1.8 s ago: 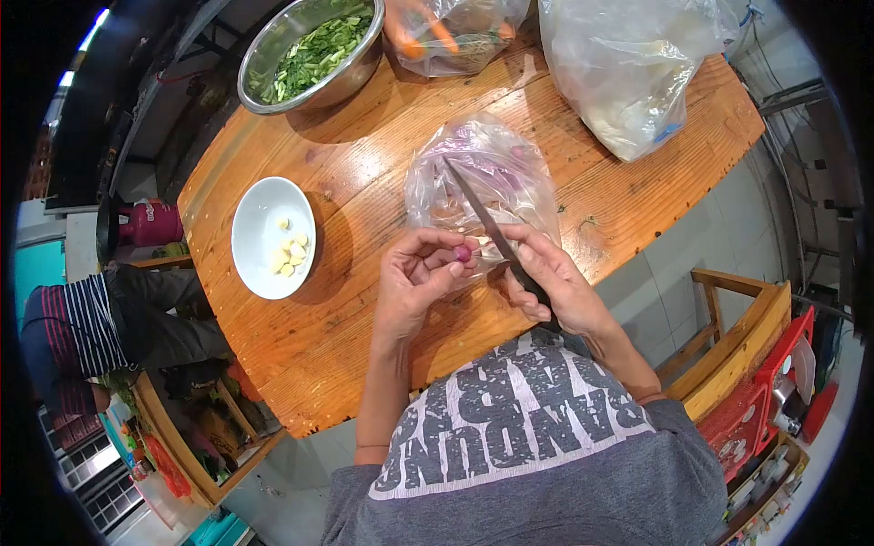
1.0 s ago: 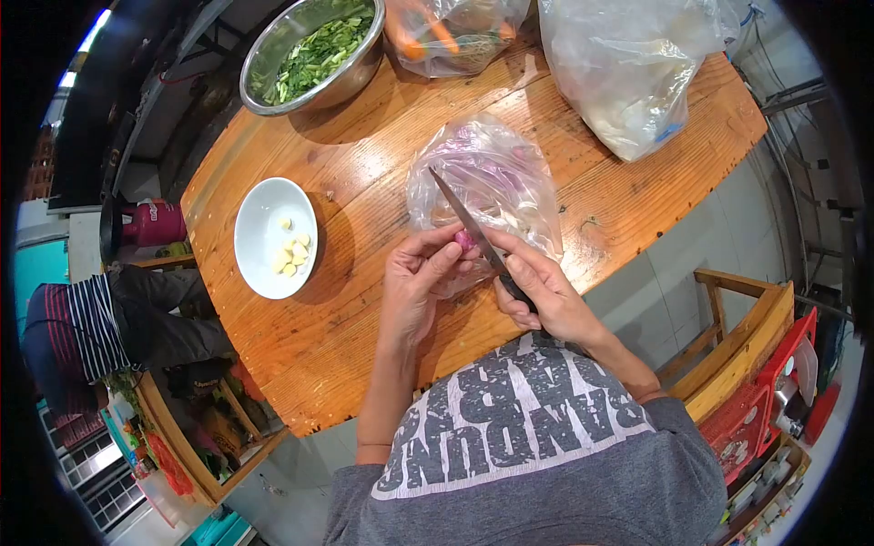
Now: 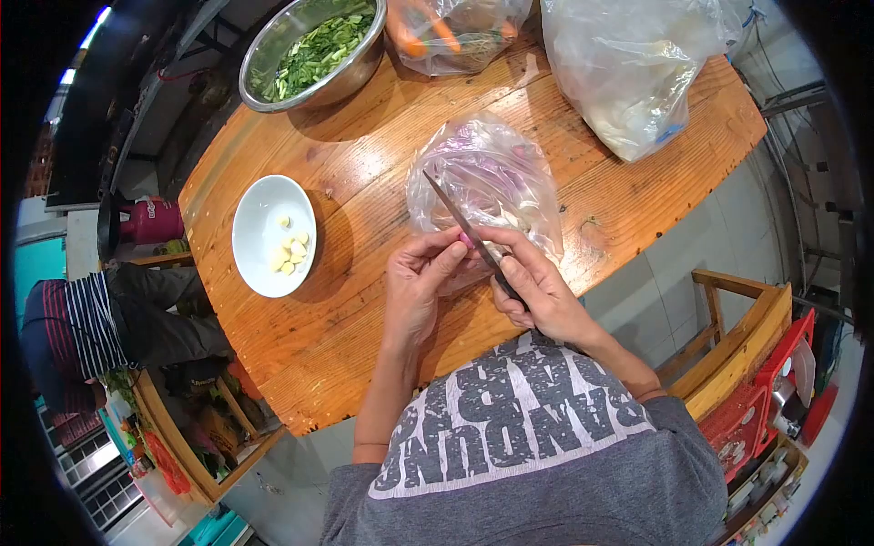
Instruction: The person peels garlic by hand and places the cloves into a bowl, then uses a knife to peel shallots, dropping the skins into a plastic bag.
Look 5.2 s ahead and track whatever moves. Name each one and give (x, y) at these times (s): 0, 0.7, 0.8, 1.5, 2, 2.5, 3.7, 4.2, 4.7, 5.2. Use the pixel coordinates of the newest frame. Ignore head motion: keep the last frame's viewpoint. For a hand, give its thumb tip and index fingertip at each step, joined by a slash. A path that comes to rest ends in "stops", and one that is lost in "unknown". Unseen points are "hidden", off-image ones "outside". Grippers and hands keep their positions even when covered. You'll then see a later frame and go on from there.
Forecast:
kitchen knife with black handle: (485, 254) (488, 247) (488, 246) (492, 255) (490, 254) (487, 251) (494, 237) (494, 238) (498, 241) (501, 244)
small purple shallot: (466, 239) (483, 250) (483, 248) (473, 245) (471, 244) (468, 243) (465, 237) (462, 234) (460, 235) (449, 238)
left hand: (456, 247)/(460, 229) (476, 260)/(479, 239) (476, 257)/(477, 238) (471, 256)/(469, 236) (469, 256)/(463, 236) (465, 255)/(458, 229) (462, 248)/(459, 232) (460, 243)/(451, 224) (459, 244)/(435, 209) (449, 239)/(429, 202)
right hand: (507, 257)/(472, 232) (509, 251)/(488, 246) (509, 250)/(489, 246) (509, 258)/(482, 238) (506, 258)/(478, 240) (504, 261)/(477, 236) (512, 254)/(484, 229) (512, 255)/(484, 230) (514, 253)/(488, 227) (521, 256)/(493, 227)

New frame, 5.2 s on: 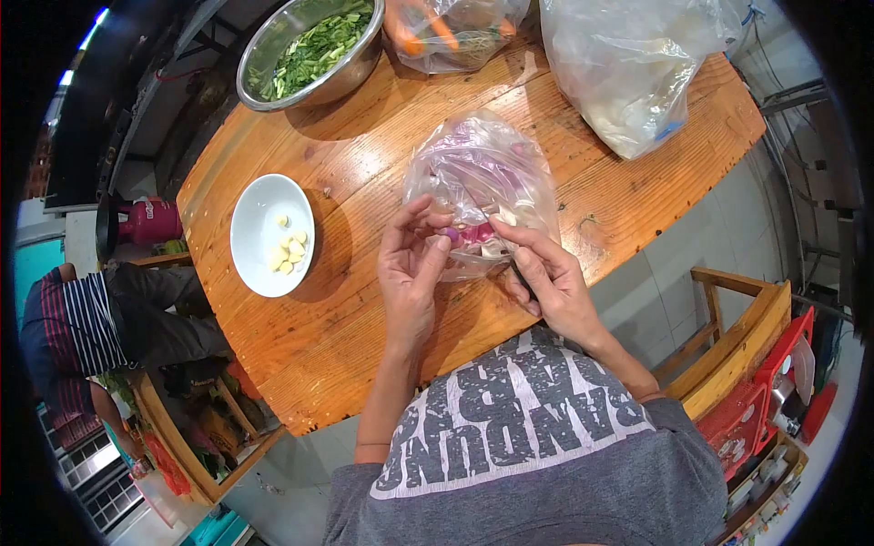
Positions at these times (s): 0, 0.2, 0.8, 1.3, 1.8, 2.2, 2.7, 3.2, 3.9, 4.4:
kitchen knife with black handle: (500, 242) (503, 246) (510, 229) (530, 189) (547, 189) (505, 252) (483, 267) (485, 267) (484, 259) (495, 246)
small purple shallot: (448, 236) (423, 239) (345, 251) (298, 259) stops
small purple shallot: hidden hidden hidden hidden hidden hidden (462, 241) (464, 244) (472, 260) (472, 243)
left hand: (447, 237)/(427, 200) (415, 244)/(393, 209) (271, 263)/(264, 257) (438, 232)/(443, 212) (478, 205)/(476, 183) (443, 229)/(443, 212) (459, 256)/(451, 235) (463, 258)/(454, 244) (475, 269)/(464, 257) (468, 256)/(465, 233)
right hand: (520, 254)/(492, 225) (507, 272)/(492, 231) (521, 258)/(529, 239) (532, 234)/(525, 157) (547, 215)/(551, 157) (532, 274)/(508, 226) (496, 286)/(479, 236) (501, 285)/(479, 246) (502, 276)/(490, 259) (520, 250)/(491, 248)

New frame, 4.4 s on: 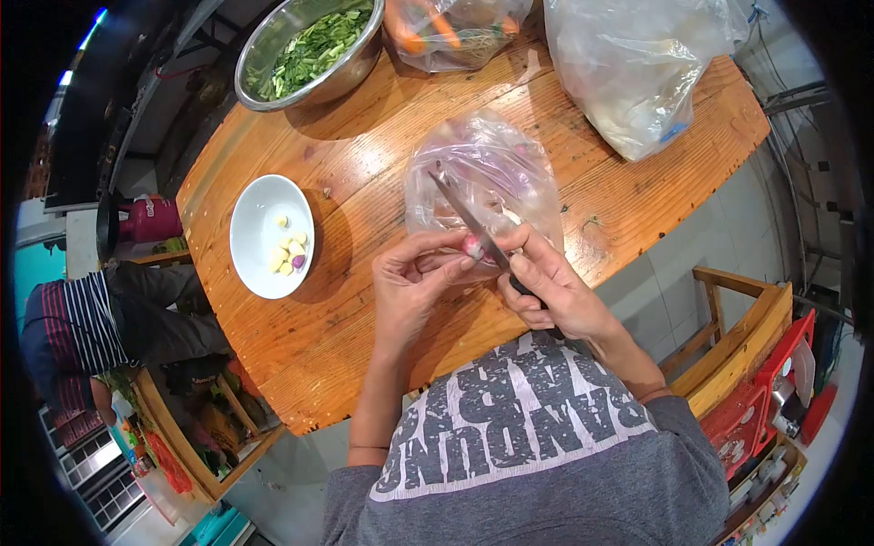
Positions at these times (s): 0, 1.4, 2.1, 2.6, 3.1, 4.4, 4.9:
kitchen knife with black handle: (494, 251) (487, 272) (499, 272) (501, 278) (501, 266) (495, 261) (501, 267)
small purple shallot: (471, 247) (463, 247) (468, 266) (471, 260) (475, 259) (465, 253) (464, 257)
right hand: (520, 256)/(491, 253) (505, 290)/(481, 252) (521, 273)/(482, 254) (526, 277)/(482, 251) (521, 271)/(484, 246) (514, 269)/(482, 245) (523, 266)/(486, 255)

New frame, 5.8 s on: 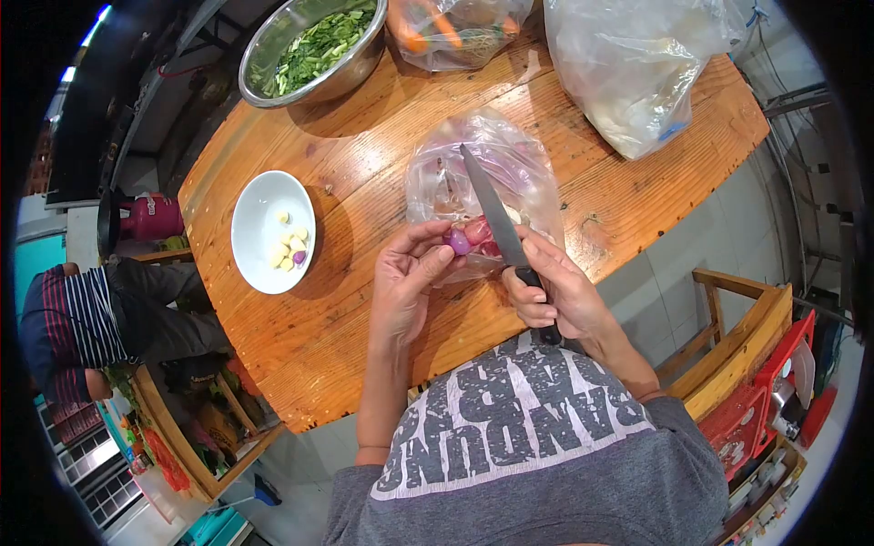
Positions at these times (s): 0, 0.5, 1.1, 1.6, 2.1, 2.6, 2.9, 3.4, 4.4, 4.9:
kitchen knife with black handle: (512, 248) (502, 255) (509, 251) (491, 258) (481, 265) (501, 245) (485, 273) (490, 276) (512, 246) (512, 249)
small purple shallot: (457, 242) (466, 245) (427, 243) (456, 247) (456, 236) (459, 244) (461, 248) (464, 255) (334, 226) (288, 217)
small purple shallot segment: hidden hidden (507, 306) (507, 306) (507, 306) (507, 306) (507, 306) (507, 306) (507, 306) (488, 284)
left hand: (447, 252)/(444, 225) (459, 249)/(462, 231) (431, 249)/(421, 232) (436, 242)/(445, 226) (437, 247)/(442, 229) (447, 250)/(449, 229) (454, 263)/(451, 239) (460, 268)/(451, 248) (279, 253)/(276, 246) (513, 329)/(515, 312)
right hand: (532, 240)/(494, 232) (520, 250)/(488, 242) (528, 248)/(490, 234) (511, 271)/(486, 222) (494, 286)/(469, 246) (518, 264)/(491, 229) (500, 287)/(478, 236) (505, 291)/(479, 254) (520, 255)/(501, 221) (518, 256)/(493, 230)

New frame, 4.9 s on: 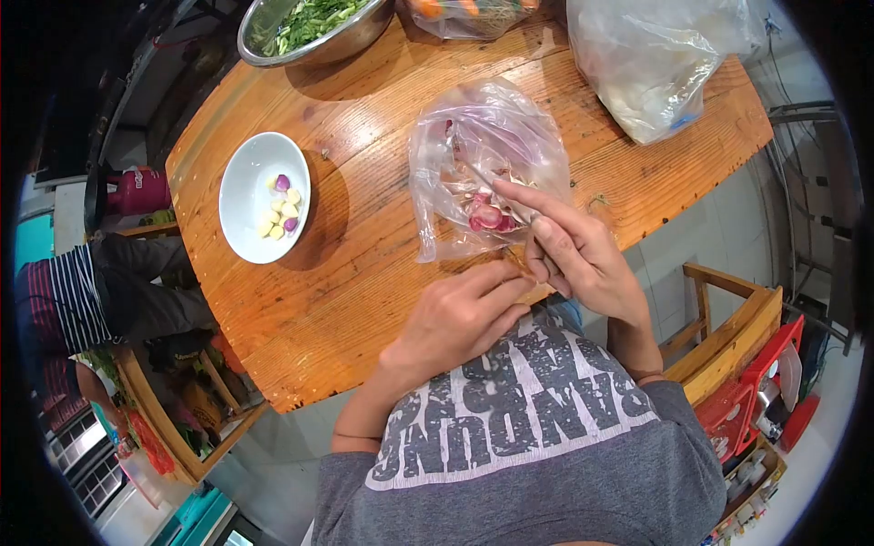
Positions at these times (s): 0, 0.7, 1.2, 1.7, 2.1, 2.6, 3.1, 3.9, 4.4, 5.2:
kitchen knife with black handle: (526, 221) (573, 171) (515, 223) (514, 237) (521, 228) (522, 214) (523, 183) (585, 167) (585, 152) (506, 236)
small purple shallot segment: (500, 255) (474, 219) (492, 220) (496, 224) (427, 216) (352, 209) (296, 206) stops
left hand: (520, 306)/(524, 288) (485, 233)/(482, 203) (492, 229)/(485, 210) (492, 236)/(489, 227) (494, 247)/(490, 235) (270, 224)/(264, 220) (448, 199)/(461, 173) (508, 215)/(525, 194) (521, 164)/(515, 152) (468, 221)/(461, 196)
right hand: (534, 228)/(506, 201) (592, 187)/(566, 146) (533, 244)/(508, 209) (537, 246)/(505, 220) (531, 236)/(507, 202) (533, 239)/(533, 204) (528, 209)/(511, 136) (579, 173)/(587, 106) (578, 165)/(579, 133) (524, 252)/(507, 214)

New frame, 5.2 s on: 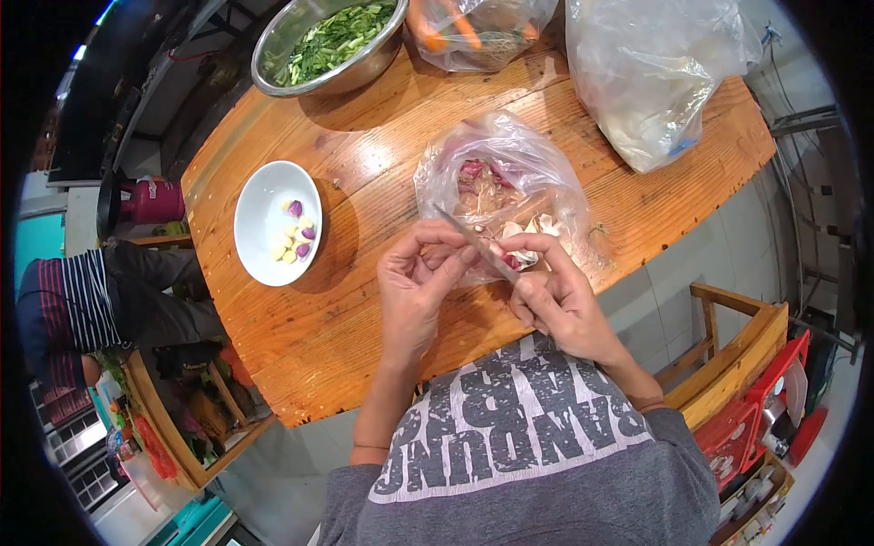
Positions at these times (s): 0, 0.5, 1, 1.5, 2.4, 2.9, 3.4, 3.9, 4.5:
kitchen knife with black handle: (504, 269) (499, 273) (500, 276) (506, 271) (524, 262) (501, 274) (505, 270) (512, 260) (520, 257)
small reddish shallot: (474, 248) (477, 248) (485, 250) (496, 275) (490, 254) (481, 250) (488, 255) (500, 252) (497, 253)
left hand: (469, 254)/(462, 231) (470, 262)/(466, 238) (473, 266)/(472, 248) (492, 278)/(494, 263) (480, 266)/(476, 241) (474, 261)/(467, 241) (479, 266)/(477, 260) (496, 264)/(491, 250) (494, 263)/(495, 240)
right hand: (520, 284)/(505, 248) (513, 292)/(496, 245) (515, 294)/(496, 257) (523, 285)/(513, 269) (538, 261)/(508, 245) (518, 292)/(496, 248) (522, 286)/(502, 252) (528, 266)/(512, 256) (538, 251)/(518, 255)

